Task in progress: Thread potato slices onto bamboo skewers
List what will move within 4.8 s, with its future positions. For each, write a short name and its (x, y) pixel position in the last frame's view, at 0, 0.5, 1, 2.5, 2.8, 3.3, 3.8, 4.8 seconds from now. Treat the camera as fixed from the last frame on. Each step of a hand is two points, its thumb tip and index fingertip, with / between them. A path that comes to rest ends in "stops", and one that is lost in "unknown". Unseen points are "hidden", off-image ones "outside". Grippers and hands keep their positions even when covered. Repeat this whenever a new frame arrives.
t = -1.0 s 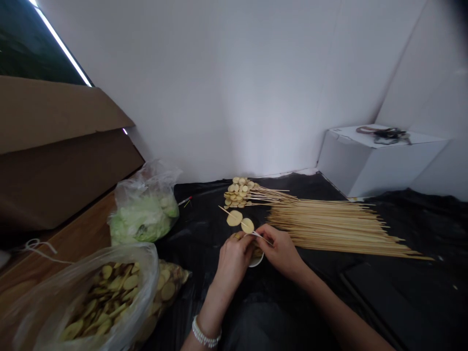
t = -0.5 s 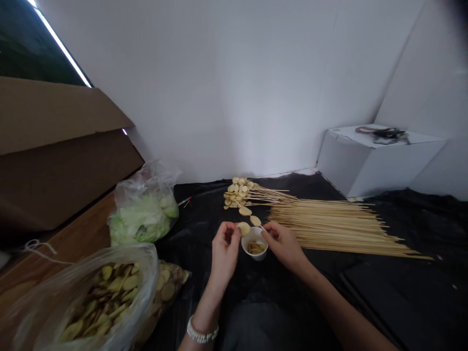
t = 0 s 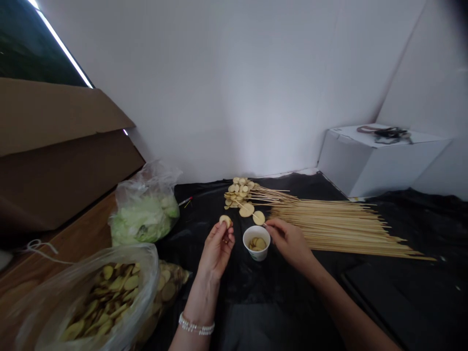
bamboo skewer with potato slices: (259, 218) (250, 232) (250, 233) (247, 234) (247, 235) (247, 234) (243, 236) (242, 238)
round potato slice: (225, 221) (211, 220) (210, 220) (212, 221) (213, 221) (215, 222) (211, 224) (212, 225)
left hand: (227, 225)/(225, 223) (213, 222)/(214, 219) (212, 222)/(213, 218) (215, 223)/(217, 219) (216, 223)/(217, 219) stops
right hand: (268, 227)/(263, 229) (263, 239)/(256, 243) (262, 239)/(254, 244) (260, 241)/(253, 247) (260, 241)/(253, 246) (259, 243)/(252, 247) (257, 244)/(249, 247) (254, 247)/(248, 251)

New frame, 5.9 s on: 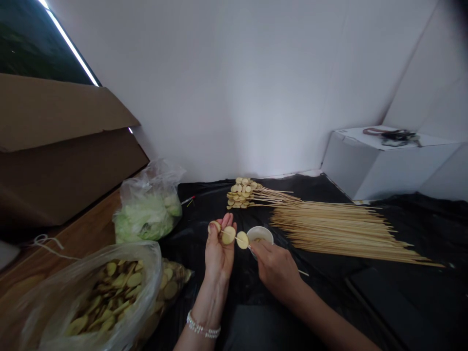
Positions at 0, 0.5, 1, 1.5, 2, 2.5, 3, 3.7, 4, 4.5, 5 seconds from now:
bamboo skewer with potato slices: (243, 240) (243, 241) (243, 236) (268, 210) (270, 197) (259, 186) (254, 186) (257, 186) stops
round potato slice: (214, 227) (214, 227) (217, 222) (247, 192) (255, 178) (238, 179) stops
left hand: (213, 224)/(220, 224) (215, 224)/(222, 224) (218, 221)/(225, 215) (257, 236)/(244, 216) (268, 255)/(254, 220) (267, 255)/(253, 220) (267, 254)/(253, 220) (265, 250)/(250, 217) (269, 254)/(249, 216) (250, 234)/(241, 215) (248, 232)/(241, 215)
right hand: (256, 251)/(251, 255) (257, 251)/(251, 256) (256, 247)/(250, 248) (281, 222)/(276, 222) (277, 206)/(275, 207) (271, 189)/(266, 189) (263, 186)/(261, 189) (276, 189)/(272, 192) (302, 215)/(298, 219) (301, 225)/(300, 227) (304, 224)/(300, 224)

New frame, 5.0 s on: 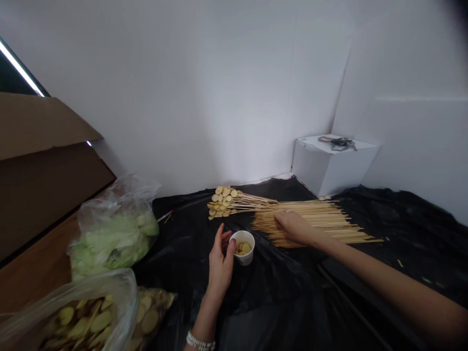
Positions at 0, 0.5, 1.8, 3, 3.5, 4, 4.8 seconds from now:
bare bamboo skewer: hidden (283, 222) (297, 256) (290, 258) (285, 245) (280, 236) (279, 249)
small potato slice: hidden hidden (229, 247) (239, 251) (233, 241) (221, 235) (217, 232)
left hand: (232, 241)/(223, 225) (230, 240)/(225, 227) (237, 266)/(251, 250) (245, 268)/(252, 264) (229, 239)/(231, 241) (221, 237)/(215, 227) (216, 236)/(214, 235)
right hand: (281, 224)/(278, 225) (266, 229)/(262, 231) (252, 250)/(257, 256) (249, 256)/(254, 262) (242, 233)/(250, 236) (243, 227)/(242, 225) (245, 243)/(232, 233)

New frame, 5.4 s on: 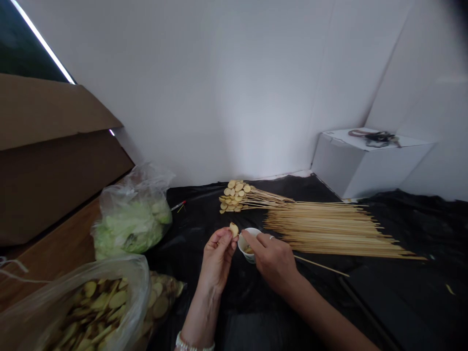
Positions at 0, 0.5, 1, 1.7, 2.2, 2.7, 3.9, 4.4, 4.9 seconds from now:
bare bamboo skewer: (295, 255) (292, 261) (281, 251) (276, 248) (277, 249) (275, 249) (273, 246) stops
small potato slice: (234, 229) (237, 230) (228, 228) (225, 225) stops
black smartphone: (376, 298) (376, 298) (376, 298) (388, 302) outside (410, 219) (427, 233) (419, 234) (416, 233)
right hand: (256, 245)/(243, 232) (250, 239)/(248, 241) (328, 281)/(335, 245) (395, 322)/(413, 279) (457, 236)/outside (419, 235)/(447, 206) (422, 239)/(453, 230) (414, 243)/(445, 238) (413, 241)/(442, 235)

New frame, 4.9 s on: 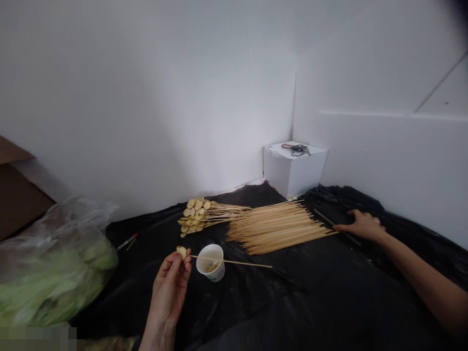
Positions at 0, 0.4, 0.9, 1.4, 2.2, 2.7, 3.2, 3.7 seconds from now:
bare bamboo skewer: (229, 261) (231, 262) (235, 269) (235, 267) stops
black smartphone: (335, 216) (337, 216) (348, 221) stops
right hand: (334, 223)/(349, 214) (332, 220)/(346, 206) (278, 231)/(271, 215) (347, 237)/(354, 223) (362, 229)/(357, 218) (347, 235)/(345, 221) (351, 229)/(348, 218) (352, 229)/(350, 219)

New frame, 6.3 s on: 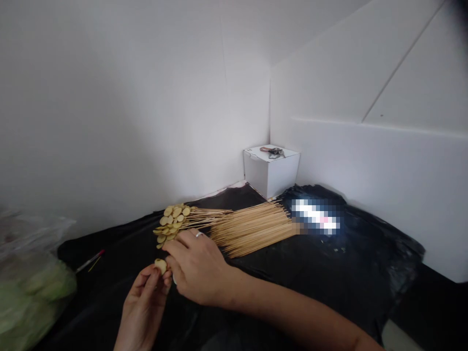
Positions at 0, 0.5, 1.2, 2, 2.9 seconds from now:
bare bamboo skewer: hidden (220, 278) (228, 256) (246, 253) (241, 276)
small potato slice: (160, 265) (167, 267) (155, 249) (171, 266) (171, 270)
left hand: (159, 277)/(153, 278) (169, 272)/(165, 268) (156, 253)/(153, 253) (171, 271)/(168, 266) (170, 274)/(171, 266)
right hand: (154, 315)/(156, 302) (186, 279)/(187, 280) (205, 262)/(199, 247) (217, 252)/(208, 246) (205, 274)/(194, 267)

